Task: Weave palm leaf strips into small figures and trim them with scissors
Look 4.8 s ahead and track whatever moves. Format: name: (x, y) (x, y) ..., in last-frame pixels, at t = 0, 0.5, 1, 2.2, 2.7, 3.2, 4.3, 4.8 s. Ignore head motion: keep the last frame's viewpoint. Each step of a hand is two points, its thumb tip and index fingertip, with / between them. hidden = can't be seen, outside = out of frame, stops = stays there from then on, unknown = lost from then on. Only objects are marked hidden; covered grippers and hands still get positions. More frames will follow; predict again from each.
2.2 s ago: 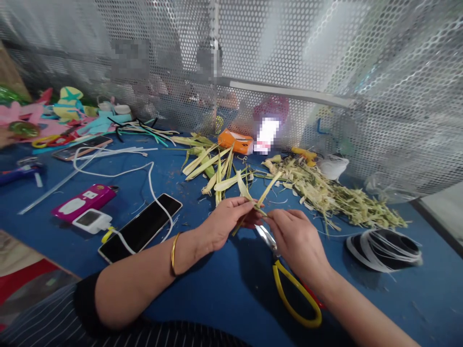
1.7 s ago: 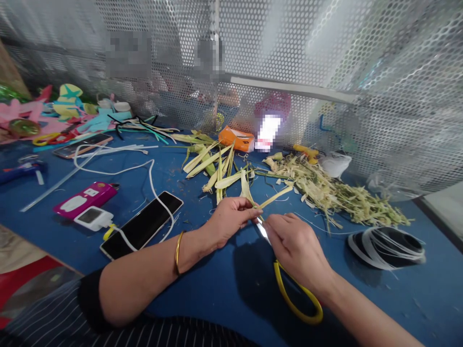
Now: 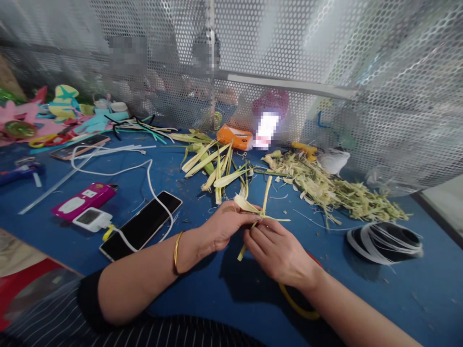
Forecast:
partly woven palm leaf figure: (260, 214) (254, 204) (255, 204) (276, 240) (277, 238) (272, 232) (267, 217) (270, 222)
left hand: (266, 218)/(264, 214) (263, 206)/(259, 209) (260, 204)/(258, 207) (283, 249)/(273, 259) (283, 238)/(280, 252) (278, 230)/(272, 243) (269, 221)/(272, 215) (264, 208)/(263, 214)
right hand: (252, 243)/(243, 237) (271, 216)/(266, 224) (262, 213)/(266, 230) (275, 225)/(274, 237) (298, 211)/(292, 213) (280, 220)/(282, 228) (280, 220)/(273, 223) (276, 222)/(272, 227)

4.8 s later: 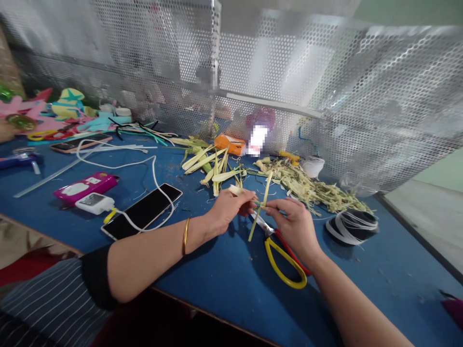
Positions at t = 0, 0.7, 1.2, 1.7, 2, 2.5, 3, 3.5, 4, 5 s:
partly woven palm leaf figure: (261, 205) (270, 198) (258, 204) (255, 206) (254, 207) (255, 217) (252, 206) (252, 205) stops
left hand: (256, 193)/(256, 200) (244, 185)/(245, 184) (263, 205)/(263, 213) (262, 204)/(263, 208) (263, 207)/(262, 213) (265, 215)/(259, 226) (258, 206)/(257, 212) (262, 207)/(263, 203) (260, 213)/(265, 206) (258, 206)/(258, 202)
right hand: (267, 205)/(263, 211) (278, 200)/(275, 206) (268, 206)/(265, 210) (269, 205)/(270, 213) (268, 205)/(268, 211) (277, 201)/(277, 208) (257, 218)/(252, 223) (257, 218)/(251, 220) (247, 225)/(239, 223) (265, 207)/(264, 203)

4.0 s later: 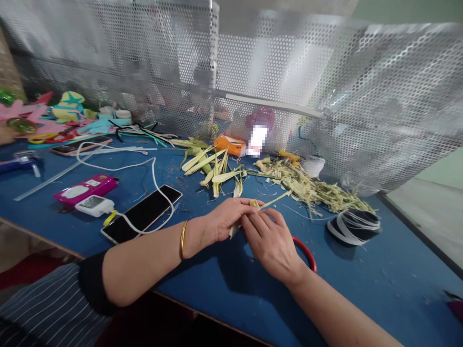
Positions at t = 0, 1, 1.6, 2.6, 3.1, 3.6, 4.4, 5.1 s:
partly woven palm leaf figure: (255, 205) (253, 203) (252, 203) (258, 206) (257, 202) (260, 210) (261, 220) (267, 235)
left hand: (260, 213)/(266, 207) (259, 207)/(259, 202) (258, 212)/(258, 213) (260, 211)/(262, 209) (258, 207)/(256, 201) (260, 212)/(255, 204) (259, 222)/(261, 215) (271, 246)/(263, 246)
right hand: (247, 226)/(239, 224) (265, 208)/(264, 203) (261, 216)/(254, 218) (261, 208)/(267, 218) (268, 203)/(266, 207) (263, 210)/(265, 216) (263, 208)/(263, 220) (269, 206)/(270, 215)

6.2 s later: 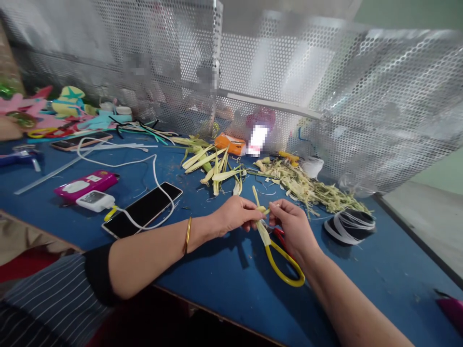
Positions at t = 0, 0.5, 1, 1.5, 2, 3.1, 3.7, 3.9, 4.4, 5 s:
partly woven palm leaf figure: (261, 212) (262, 212) (255, 202) (258, 201) (258, 205) (256, 202) (261, 223) (262, 224) (262, 220) (264, 221)
left hand: (267, 216)/(259, 225) (268, 216)/(259, 224) (263, 206)/(258, 213) (269, 209)/(261, 213) (265, 206)/(262, 210) (257, 204)/(257, 206) (270, 219)/(265, 229) (272, 222)/(265, 232) (269, 215)/(265, 225) (270, 219)/(264, 227)
right hand: (266, 201)/(272, 211) (270, 200)/(275, 210) (260, 215)/(254, 211) (260, 215)/(255, 222) (253, 231)/(247, 239) (261, 213)/(265, 228) (262, 207)/(267, 220) (265, 206)/(274, 218) (274, 196)/(274, 206) (274, 193)/(274, 210)

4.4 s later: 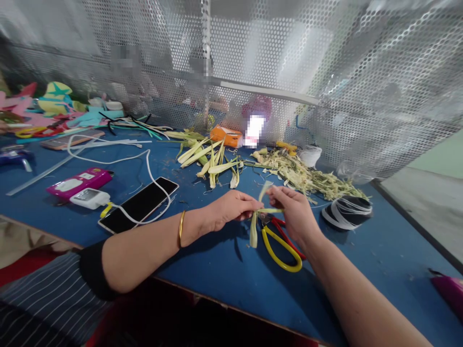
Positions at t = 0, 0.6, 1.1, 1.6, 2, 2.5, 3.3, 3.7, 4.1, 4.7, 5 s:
partly woven palm leaf figure: (258, 210) (260, 211) (261, 208) (255, 190) (253, 190) (254, 191) (251, 194) (251, 196) (254, 200) stops
left hand: (265, 205)/(261, 215) (266, 209)/(260, 217) (265, 206)/(264, 215) (257, 196)/(262, 195) (257, 195)/(261, 193) (256, 195)/(257, 192) (253, 187)/(255, 196) (256, 196)/(254, 201) (260, 196)/(257, 202) (262, 201)/(256, 209) (258, 189)/(258, 202)
right hand: (269, 186)/(271, 196) (270, 183)/(270, 200) (275, 180)/(274, 192) (248, 203)/(252, 220) (249, 205)/(253, 219) (261, 195)/(264, 199) (255, 204)/(259, 218) (251, 207)/(258, 222) (263, 189)/(263, 199) stops

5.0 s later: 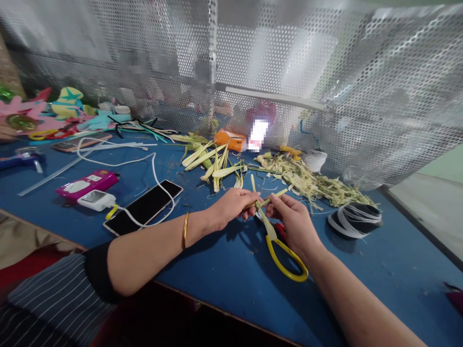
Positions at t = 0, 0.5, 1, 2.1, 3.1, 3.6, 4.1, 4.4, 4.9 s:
partly woven palm leaf figure: (260, 205) (262, 211) (262, 215) (255, 199) (259, 207) (259, 202) (260, 198) (263, 203) (262, 204)
left hand: (263, 194)/(262, 207) (268, 206)/(264, 217) (267, 216)/(260, 227) (257, 200)/(258, 201) (258, 201)/(257, 216) (262, 202)/(265, 208) (261, 203)/(264, 204) (261, 203)/(267, 203) (261, 203)/(263, 200)
right hand: (269, 193)/(269, 207) (275, 192)/(274, 199) (263, 204)/(265, 212) (260, 210)/(261, 223) (265, 207)/(263, 212) (264, 206)/(263, 213) (253, 217)/(247, 221) (270, 200)/(269, 208) (265, 197)/(267, 207)

